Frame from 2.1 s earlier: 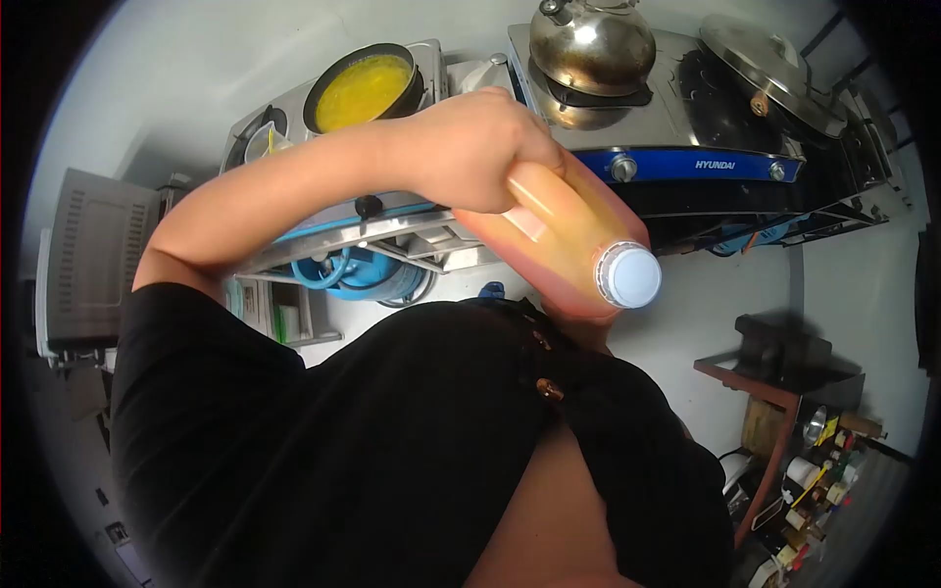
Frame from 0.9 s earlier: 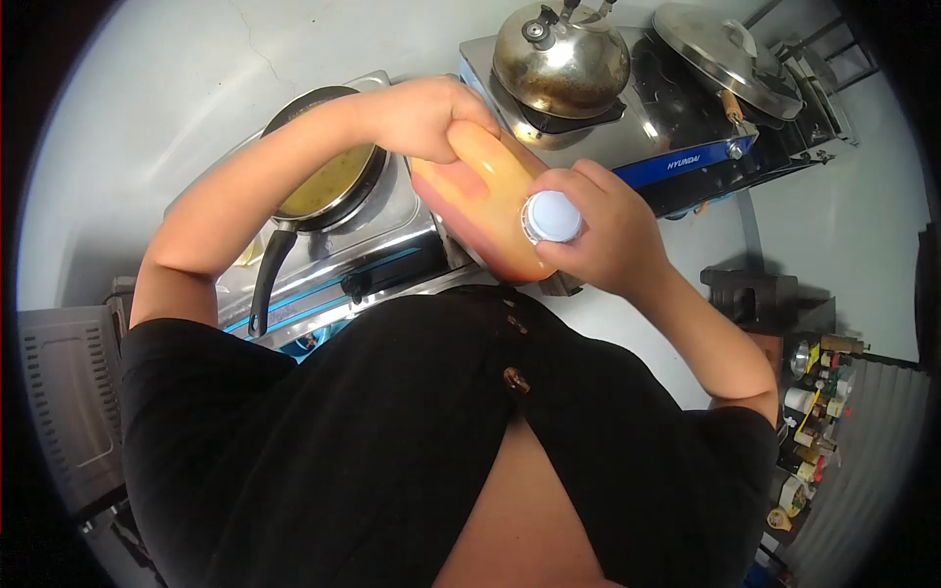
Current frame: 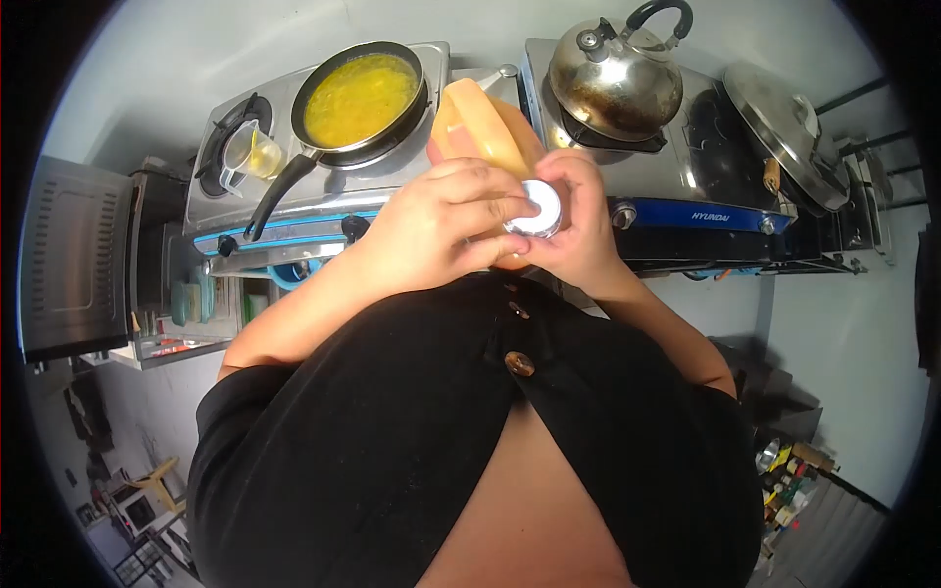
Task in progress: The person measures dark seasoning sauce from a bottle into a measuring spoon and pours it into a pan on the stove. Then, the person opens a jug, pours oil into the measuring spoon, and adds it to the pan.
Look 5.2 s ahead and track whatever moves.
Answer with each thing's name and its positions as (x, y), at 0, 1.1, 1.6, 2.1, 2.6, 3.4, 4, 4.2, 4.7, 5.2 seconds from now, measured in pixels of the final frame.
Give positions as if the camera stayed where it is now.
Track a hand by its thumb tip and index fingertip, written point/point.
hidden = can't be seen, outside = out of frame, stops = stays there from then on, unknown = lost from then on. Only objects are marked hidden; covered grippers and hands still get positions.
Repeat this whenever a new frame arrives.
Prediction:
large orange oil jug: (482, 147) (488, 146) (483, 131) (485, 134) (481, 129) (482, 137) (483, 143) (487, 142) (489, 143) (496, 160)
white jug cap: (535, 207) (530, 207) (528, 194) (524, 194) (523, 196) (522, 193) (518, 192) (525, 186) stops
left hand: (508, 246)/(527, 209) (503, 257)/(500, 250) (510, 236)/(517, 209) (483, 188)/(481, 188) (494, 191)/(489, 200) (472, 183)/(477, 218) (468, 171)/(475, 209) (467, 168)/(475, 205) (478, 145)/(483, 192) (510, 154)/(484, 189)
right hand: (508, 234)/(545, 167) (505, 233)/(520, 174) (493, 230)/(513, 166) (500, 223)/(518, 162) (508, 224)/(517, 162) (494, 224)/(522, 170) (546, 209)/(548, 194) (563, 170)/(556, 181) (511, 141)/(533, 138) (478, 122)/(482, 105)

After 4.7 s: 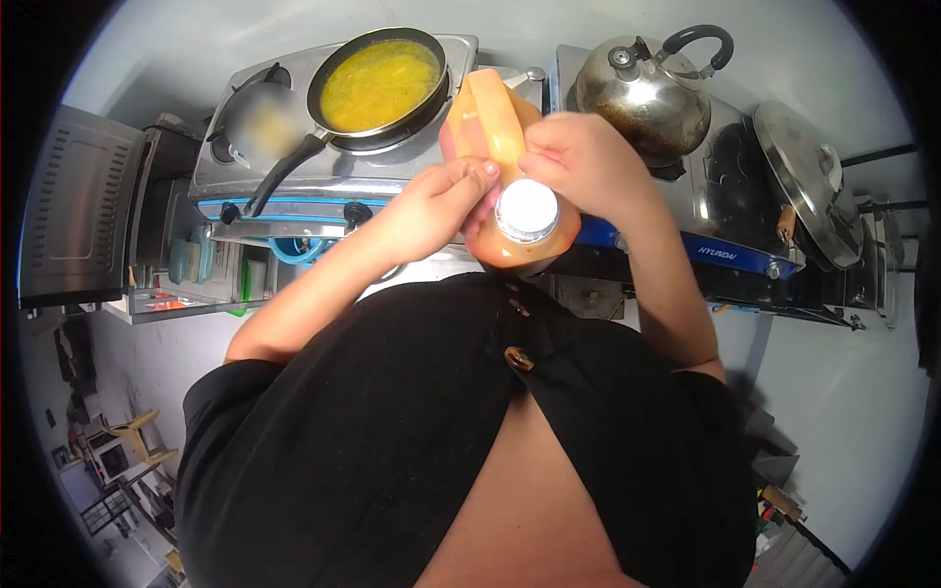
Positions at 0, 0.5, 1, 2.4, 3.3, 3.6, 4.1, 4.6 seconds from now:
clear plastic cap seal: hidden hidden (496, 111) (719, 164) hidden hidden hidden (723, 166)
white plastic tamper ring: hidden hidden hidden (535, 184) (732, 172) (724, 180) (713, 191) (708, 189)
left hand: (486, 157)/(485, 206) (518, 172)/(486, 203) (463, 91)/(482, 121) (517, 215)/(527, 194) (707, 204)/(703, 194) (707, 186)/(707, 182) (718, 184)/(721, 184) (672, 212)/(677, 196)
right hand: (522, 157)/(545, 157) (489, 133)/(496, 116) (524, 238)/(555, 133) (704, 175)/(740, 166) (706, 257)/(736, 244) (668, 305)/(692, 288) (667, 297)/(681, 277) (646, 278)/(651, 259)

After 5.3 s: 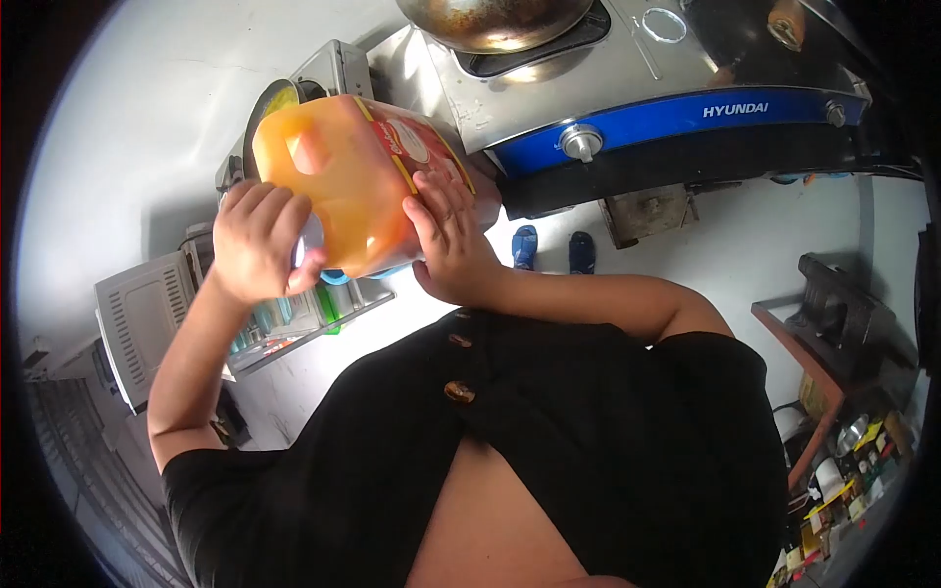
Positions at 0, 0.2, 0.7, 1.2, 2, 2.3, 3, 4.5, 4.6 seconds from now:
large orange oil jug: (375, 179) (376, 179) (374, 185) (348, 191) (336, 175) (336, 175) (336, 175) (325, 204) (325, 208)
white jug cap: (306, 240) (302, 240) (296, 250) (294, 245) (270, 276) (406, 261) (624, 52) hidden (633, 58)
yellow measuring spoon: (238, 211) (238, 211) (238, 211) (238, 211) (238, 211) (238, 211) (234, 207) (221, 213) (212, 208)
left hand: (328, 243)/(299, 208) (324, 229)/(289, 231) (306, 268)/(287, 228) (291, 273)/(278, 230) (285, 329)/(211, 287) (373, 340)/(309, 283) (202, 273)/(196, 259) (199, 266)/(203, 263) (197, 266)/(200, 263)
right hand: (409, 258)/(403, 201) (414, 248)/(403, 209) (415, 251)/(398, 216) (427, 254)/(398, 211) (375, 303)/(311, 191) (397, 307)/(322, 256) (588, 69)/(637, 22) (277, 166)/(246, 195) (274, 159)/(242, 190)

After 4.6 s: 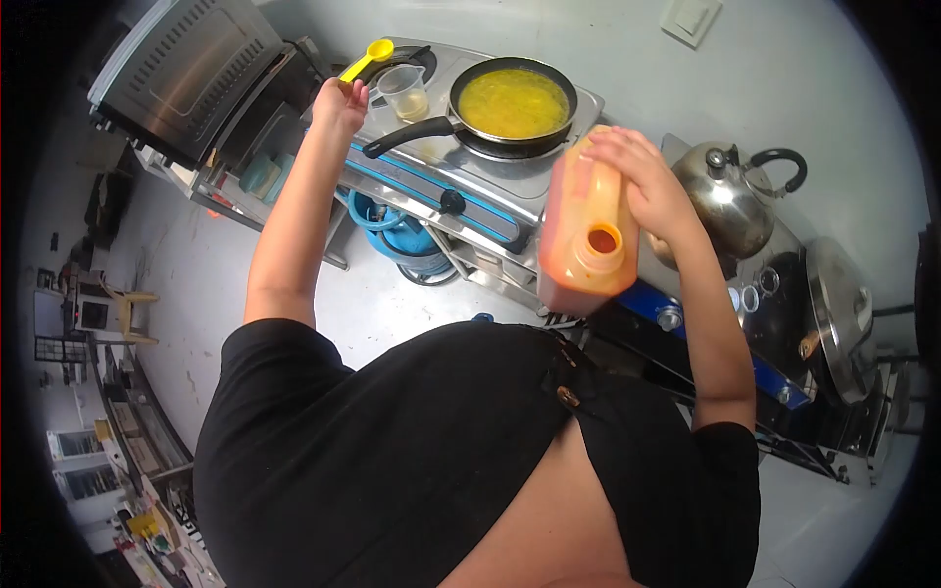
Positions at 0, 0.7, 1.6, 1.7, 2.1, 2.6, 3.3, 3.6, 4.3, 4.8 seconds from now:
large orange oil jug: (588, 223) (619, 272) (618, 310) (628, 325) (630, 320) (619, 327) (609, 337) (609, 339) (603, 340) (602, 351)
yellow measuring spoon: (369, 57) (756, 208) (583, 416) (587, 412) (578, 394) (571, 391) (577, 391) (576, 392) (570, 391) (567, 391)
left hand: (341, 80)/(344, 82) (717, 227)/(734, 230) (601, 289)/(621, 296) (600, 320)/(620, 329) (593, 326)/(620, 341) (610, 353)/(623, 357) (615, 360)/(610, 350) (608, 361)/(609, 351) (595, 373)/(598, 362) (589, 397)/(595, 383)
right hand: (630, 177)/(592, 152) (780, 233)/(774, 223) (574, 441)/(588, 430) (579, 442)/(593, 430) (586, 435)/(598, 421) (586, 430)/(595, 424) (590, 437)/(597, 430) (588, 438)/(596, 431) (582, 437)/(588, 430) (579, 437)/(587, 430)

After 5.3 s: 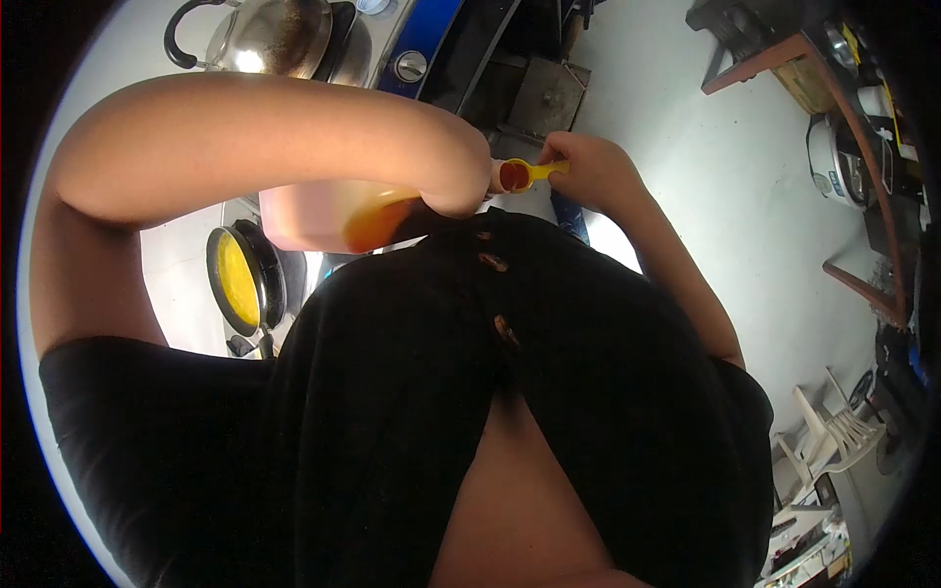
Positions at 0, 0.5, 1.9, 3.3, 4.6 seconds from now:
large orange oil jug: (365, 209) (367, 209) (332, 218) (238, 201) (213, 225)
yellow measuring spoon: (529, 173) (529, 175) (482, 158) (207, 317) (209, 292)
left hand: (454, 201)/(444, 184) (456, 206)/(447, 189) (357, 211)/(383, 160) (237, 178)/(237, 157) (202, 217)/(216, 195)
right hand: (557, 176)/(550, 164) (554, 177)/(549, 166) (508, 152)/(500, 140) (220, 301)/(212, 297) (225, 283)/(216, 273)

